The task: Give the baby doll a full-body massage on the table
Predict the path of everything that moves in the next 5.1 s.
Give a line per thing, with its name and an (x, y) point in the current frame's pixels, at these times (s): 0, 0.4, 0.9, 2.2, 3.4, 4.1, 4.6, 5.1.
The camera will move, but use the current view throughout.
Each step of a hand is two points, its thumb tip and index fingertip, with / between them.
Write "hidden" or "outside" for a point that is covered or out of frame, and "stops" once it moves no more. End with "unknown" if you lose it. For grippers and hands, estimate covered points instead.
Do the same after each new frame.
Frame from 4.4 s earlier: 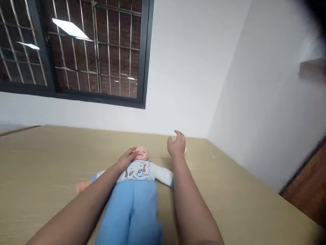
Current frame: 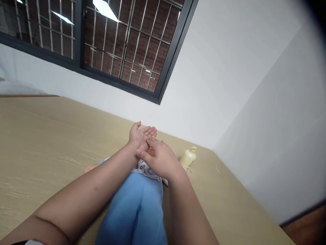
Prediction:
baby doll in blue and white outfit: (143, 184) (143, 184) (143, 184) (143, 184) (143, 184) (141, 184) (141, 184) (139, 190)
left hand: (142, 122)/(151, 126) (149, 124)/(160, 128) (148, 124)/(153, 123) (152, 133)/(154, 133) (149, 191)/(160, 179) (141, 157)/(145, 156) (140, 157)/(144, 156) (141, 159)/(145, 158)
right hand: (138, 151)/(143, 137) (137, 149)/(144, 134) (135, 150)/(138, 135) (159, 144)/(155, 135) (159, 162)/(156, 163) (158, 162)/(155, 161) (161, 162)/(157, 159) (138, 189)/(133, 176)

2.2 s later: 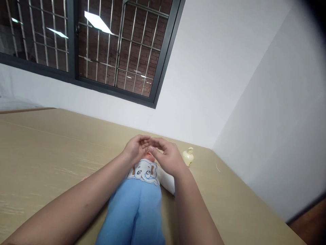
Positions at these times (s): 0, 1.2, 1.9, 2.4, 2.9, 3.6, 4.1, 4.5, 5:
baby doll in blue and white outfit: (140, 189) (140, 189) (140, 190) (140, 190) (136, 196) (137, 192) (137, 192) (135, 191) (136, 195)
left hand: (146, 137)/(148, 137) (145, 197)/(155, 183) (137, 162)/(142, 161) (136, 163)/(140, 161) (138, 165)/(142, 163) (141, 171)/(143, 156) (144, 171)/(148, 163) (132, 163)/(130, 168) (135, 165)/(131, 170)
right hand: (151, 148)/(148, 140) (156, 166)/(154, 168) (155, 166)/(152, 166) (158, 166)/(155, 163) (134, 195)/(128, 182) (152, 169)/(149, 164) (151, 170)/(148, 164) (151, 171)/(148, 164) (130, 196)/(135, 167)

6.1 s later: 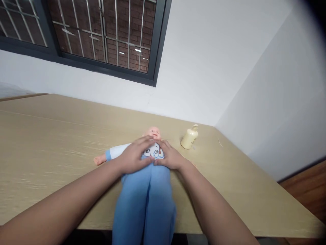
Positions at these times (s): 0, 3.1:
baby doll in blue and white outfit: (150, 170) (146, 164)
left hand: (155, 158)/(157, 142) (130, 149)/(130, 143)
right hand: (153, 164)/(154, 141) (176, 159)/(177, 156)

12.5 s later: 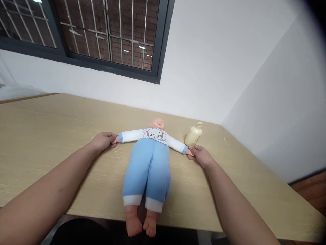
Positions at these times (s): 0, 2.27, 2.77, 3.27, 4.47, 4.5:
right hand: (188, 147)/(189, 152) (188, 148)/(189, 151) (191, 151)/(190, 149) (187, 153)/(189, 152) (171, 140)/(176, 131) (168, 140)/(174, 130)

